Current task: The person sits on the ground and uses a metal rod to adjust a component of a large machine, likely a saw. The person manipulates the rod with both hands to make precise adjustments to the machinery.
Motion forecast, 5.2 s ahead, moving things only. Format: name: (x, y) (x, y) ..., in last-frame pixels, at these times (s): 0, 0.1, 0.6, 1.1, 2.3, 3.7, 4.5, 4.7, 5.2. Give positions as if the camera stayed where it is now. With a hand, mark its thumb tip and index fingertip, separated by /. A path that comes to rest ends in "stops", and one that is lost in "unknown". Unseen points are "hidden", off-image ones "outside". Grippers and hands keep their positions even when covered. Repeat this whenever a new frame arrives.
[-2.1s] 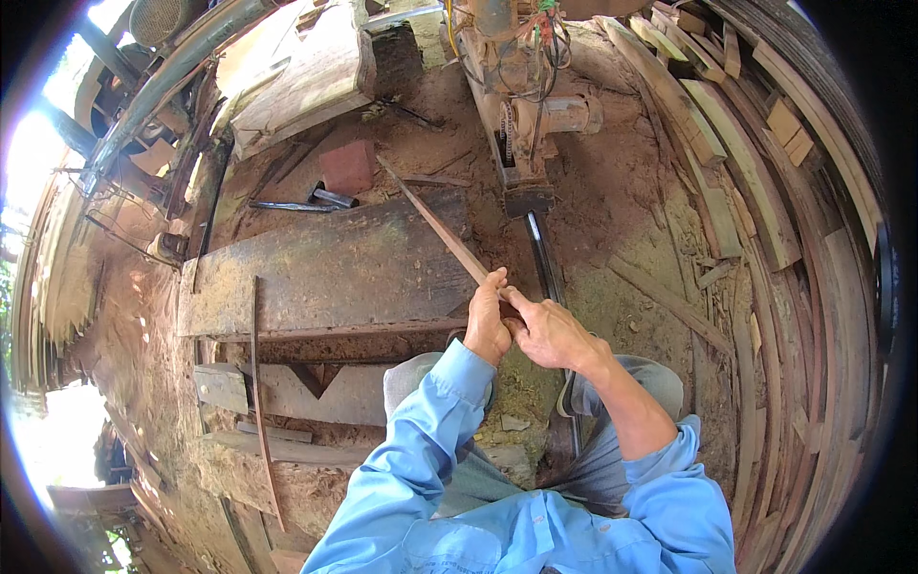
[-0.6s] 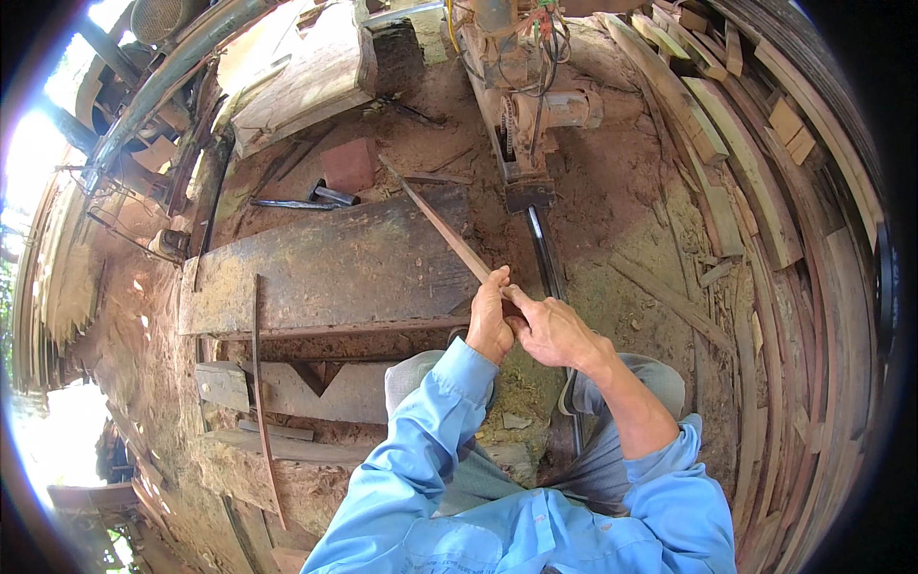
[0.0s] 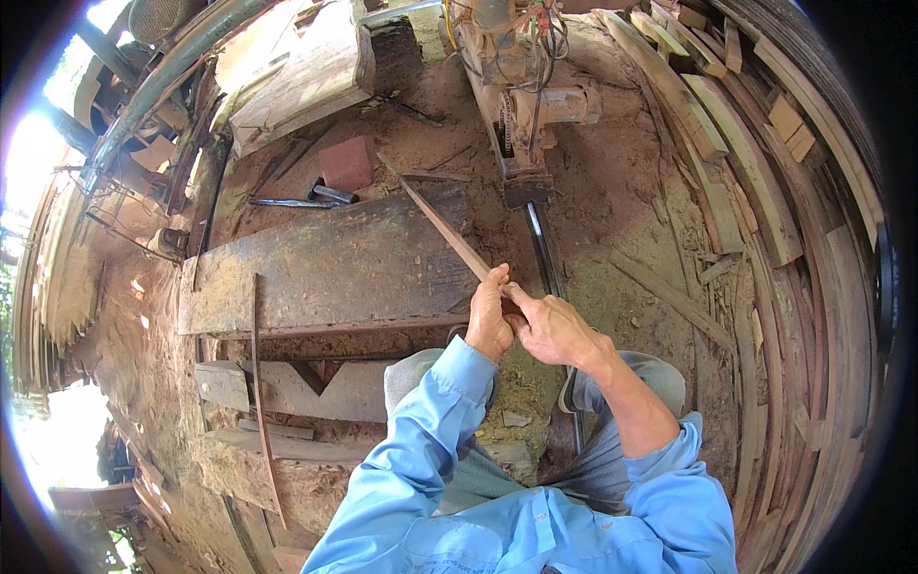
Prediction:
long thin wooden stick: (450, 235) (451, 235) (450, 235) (451, 236) (450, 236) (450, 237) (450, 235) (450, 235) (446, 216)

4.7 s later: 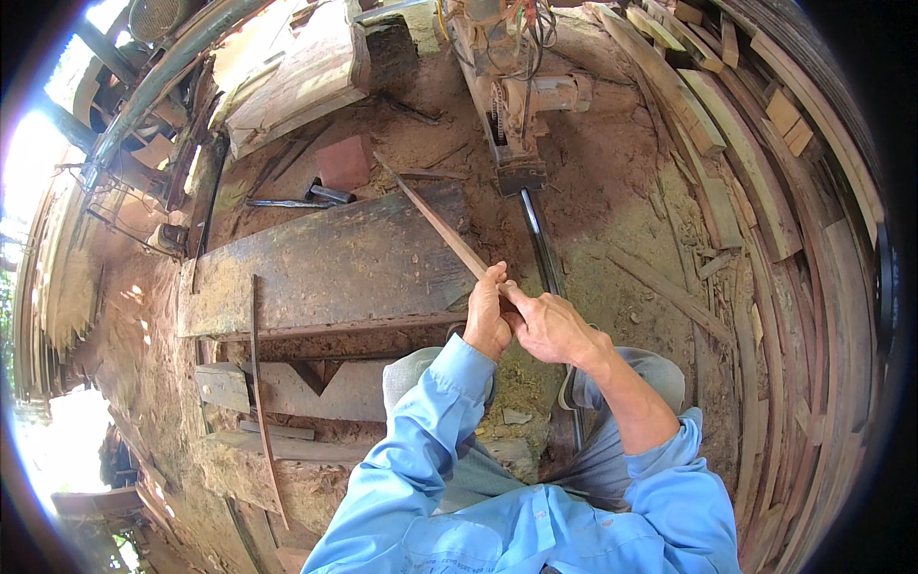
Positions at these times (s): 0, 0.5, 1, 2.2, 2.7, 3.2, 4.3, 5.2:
long thin wooden stick: (448, 232) (442, 214) (448, 234) stops

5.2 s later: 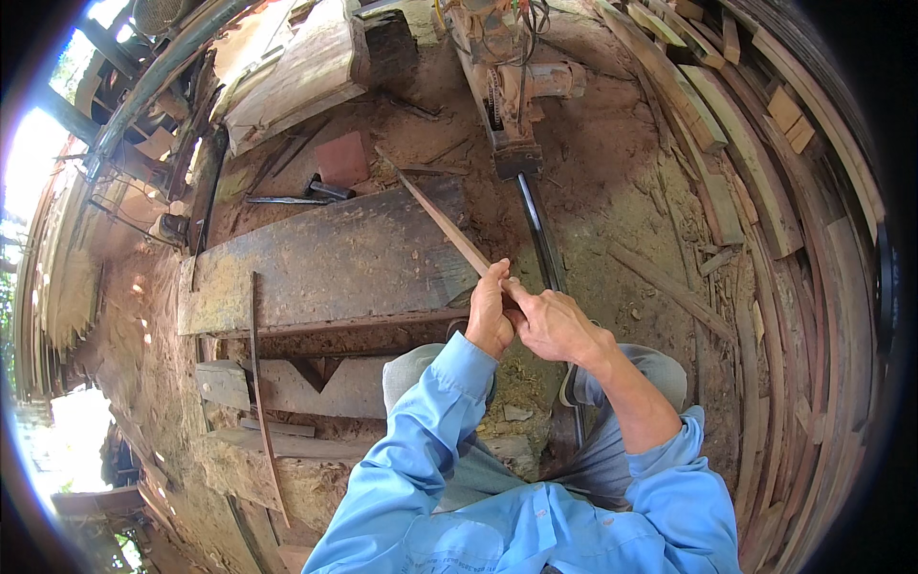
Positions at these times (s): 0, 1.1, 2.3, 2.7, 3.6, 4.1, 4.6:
long thin wooden stick: (450, 230) (451, 230) (454, 231) (458, 236) (383, 303) (423, 250) (389, 291)
left hand: (503, 260)/(505, 272) (504, 260)/(505, 272) (508, 261)/(510, 273) (512, 255)/(500, 244) (504, 310)/(494, 295) (493, 313)/(484, 299) (471, 301)/(459, 296)
right hand: (523, 317)/(517, 287) (523, 316)/(514, 286) (525, 317)/(519, 288) (536, 330)/(547, 319) (498, 372)/(512, 376) (500, 351)/(513, 369) (500, 365)/(515, 375)

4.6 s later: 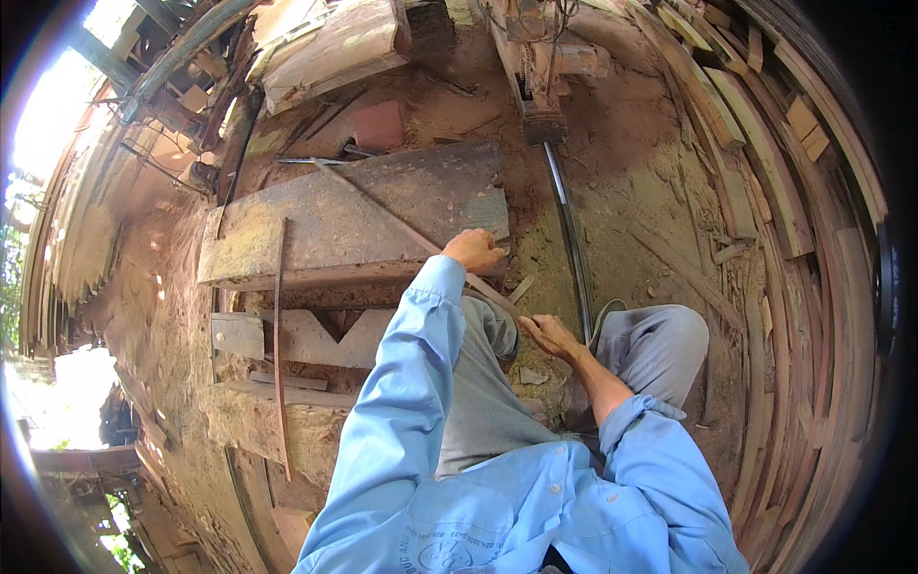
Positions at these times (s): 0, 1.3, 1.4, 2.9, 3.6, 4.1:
long thin wooden stick: (423, 240) (445, 216) stops

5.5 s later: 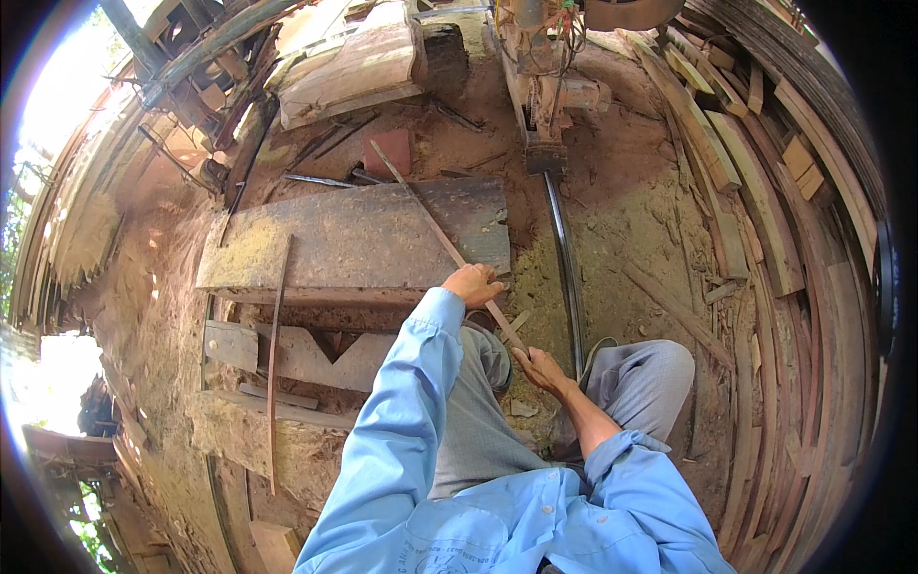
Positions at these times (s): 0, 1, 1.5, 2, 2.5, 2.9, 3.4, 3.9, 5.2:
long thin wooden stick: (446, 243) (446, 244) (455, 211) (477, 232) (477, 232) (477, 233) (472, 233) (495, 196) (497, 232)
left hand: (500, 286)/(489, 280) (500, 285)/(488, 279) (501, 249)/(494, 249) (498, 286)/(488, 279) stops
right hand: (515, 351)/(525, 360) (513, 354)/(524, 363) (521, 334)/(528, 350) (525, 340)/(529, 362) (523, 342)/(529, 364) (522, 343)/(529, 364) (518, 350)/(523, 354) (531, 326)/(536, 340) (520, 345)/(529, 356)

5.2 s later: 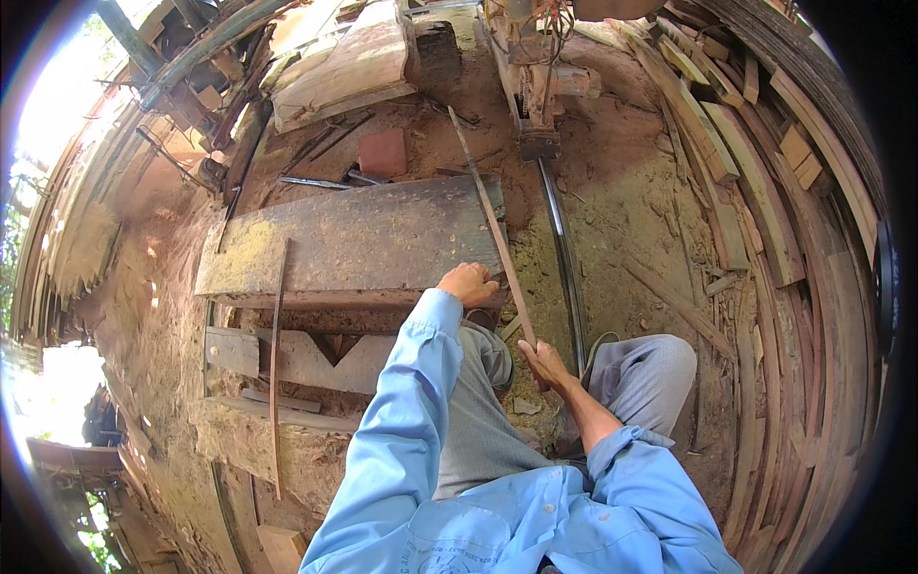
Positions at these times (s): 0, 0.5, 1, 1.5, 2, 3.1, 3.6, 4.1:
long thin wooden stick: (495, 230) (495, 230) (496, 229) (494, 229) (495, 230) (495, 231) (488, 227) (485, 202)
right hand: (521, 343)/(530, 354) (521, 343)/(531, 356) (521, 343)/(530, 356) (520, 343)/(530, 356) (520, 343)/(530, 355) (521, 345)/(529, 355) (525, 339)/(533, 349) (531, 326)/(538, 337)

